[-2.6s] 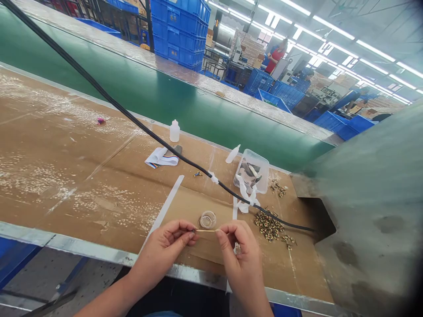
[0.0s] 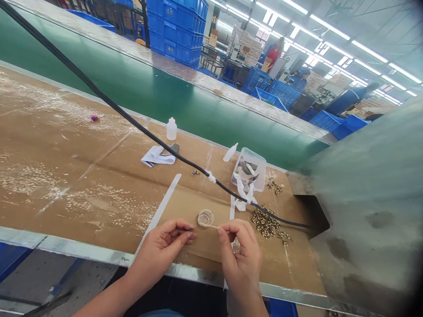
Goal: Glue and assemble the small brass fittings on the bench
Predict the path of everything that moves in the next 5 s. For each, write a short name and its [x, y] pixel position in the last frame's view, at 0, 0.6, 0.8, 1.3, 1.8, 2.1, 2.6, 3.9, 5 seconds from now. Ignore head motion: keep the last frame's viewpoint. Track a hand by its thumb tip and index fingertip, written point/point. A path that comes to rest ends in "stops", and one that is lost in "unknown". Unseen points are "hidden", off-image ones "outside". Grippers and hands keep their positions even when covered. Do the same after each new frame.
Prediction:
small dark metal part: [193, 232] [193, 230] [193, 231] [194, 235] [199, 243] [198, 244] [201, 248] [203, 258] [203, 260]
small brass fitting: hidden hidden hidden hidden [236, 238] [214, 246] [206, 248] [205, 257] [206, 260]
left hand: [192, 233]/[192, 230] [191, 236]/[188, 227] [194, 236]/[190, 229] [196, 241]/[193, 232] [198, 247]/[200, 242] [196, 248]/[197, 245] [198, 249]/[202, 250] [193, 260]/[205, 262] [191, 261]/[202, 267]
right hand: [221, 228]/[218, 234] [262, 229]/[259, 227] [263, 229]/[260, 227] [261, 226]/[257, 226] [240, 237]/[237, 237] [217, 247]/[216, 245] [207, 251]/[208, 252] [208, 258]/[207, 267] [209, 263]/[207, 273]

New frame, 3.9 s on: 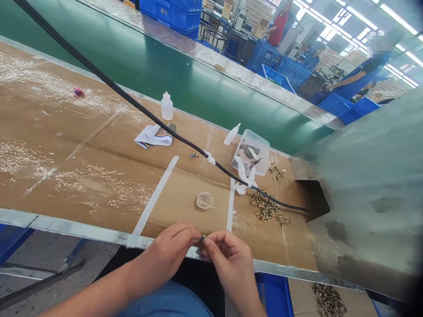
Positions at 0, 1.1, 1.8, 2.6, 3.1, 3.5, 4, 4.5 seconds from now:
left hand: [191, 240]/[203, 242] [189, 241]/[200, 246] [189, 242]/[201, 246] [190, 241]/[200, 246] [194, 238]/[200, 246] [205, 242]/[203, 244] [205, 241]/[202, 245] [193, 241]/[202, 244]

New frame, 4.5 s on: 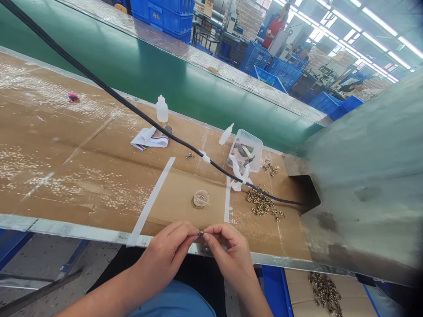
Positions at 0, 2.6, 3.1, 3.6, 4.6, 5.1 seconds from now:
small dark metal part: [200, 233] [158, 159] stops
small brass fitting: [202, 233] [162, 162] stops
left hand: [191, 237]/[200, 239] [164, 192]/[169, 186] [164, 193]/[168, 187] [175, 207]/[179, 197] [192, 228]/[196, 226] [193, 231]/[198, 225]

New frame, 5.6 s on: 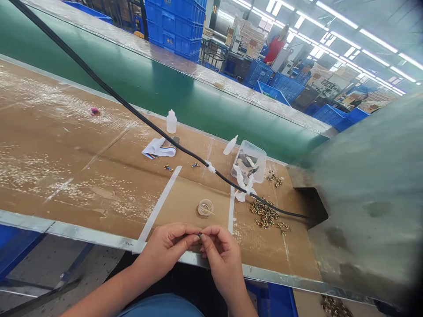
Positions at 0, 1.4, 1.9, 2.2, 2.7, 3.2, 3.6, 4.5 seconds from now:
wooden toothpick: [209, 211] [209, 211] [209, 211] [209, 211] [209, 210] [214, 215] [206, 220] [206, 221]
small dark metal part: [200, 234] hidden [191, 225] [194, 221] [194, 218] [194, 220] [194, 220] [196, 223]

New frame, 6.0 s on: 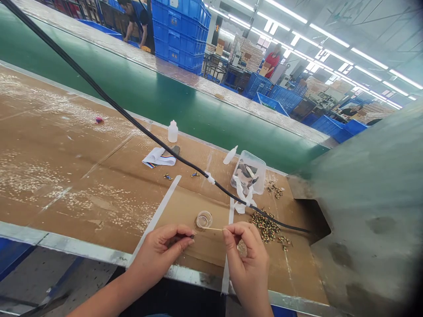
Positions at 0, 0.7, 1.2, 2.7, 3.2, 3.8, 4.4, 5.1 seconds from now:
wooden toothpick: [213, 229] [202, 235] [216, 221] [208, 223] stops
small dark metal part: [192, 236] [190, 235] [191, 235] [195, 239] [195, 241] [196, 242] [198, 243] [198, 248]
small brass fitting: hidden hidden hidden [258, 225] [245, 234] [203, 245] [201, 244] [201, 248]
left hand: [190, 239]/[193, 237] [190, 239]/[192, 236] [191, 240]/[193, 236] [193, 244]/[195, 241] [193, 245]/[195, 244] [192, 245]/[197, 245] [192, 245]/[199, 246] [191, 249]/[199, 251]
right hand: [228, 232]/[225, 236] [218, 237]/[214, 245] [229, 224]/[225, 227] [259, 228]/[257, 227] [247, 235]/[245, 237] [206, 248]/[205, 251] [204, 247]/[200, 250] [204, 250]/[202, 256]

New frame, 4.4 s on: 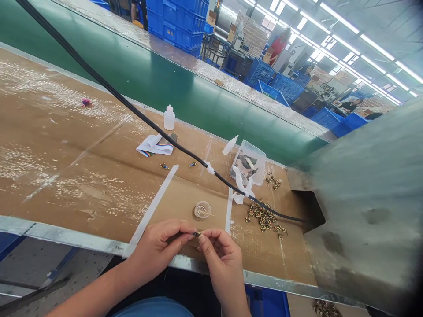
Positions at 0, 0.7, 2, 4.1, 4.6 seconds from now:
small dark metal part: [196, 233] [196, 238] [193, 242] hidden hidden
left hand: [190, 235]/[197, 236] [189, 239]/[197, 241] [189, 241]/[194, 249] unknown
right hand: [202, 237]/[198, 239] [202, 240]/[199, 245] [198, 245]/[197, 252] unknown

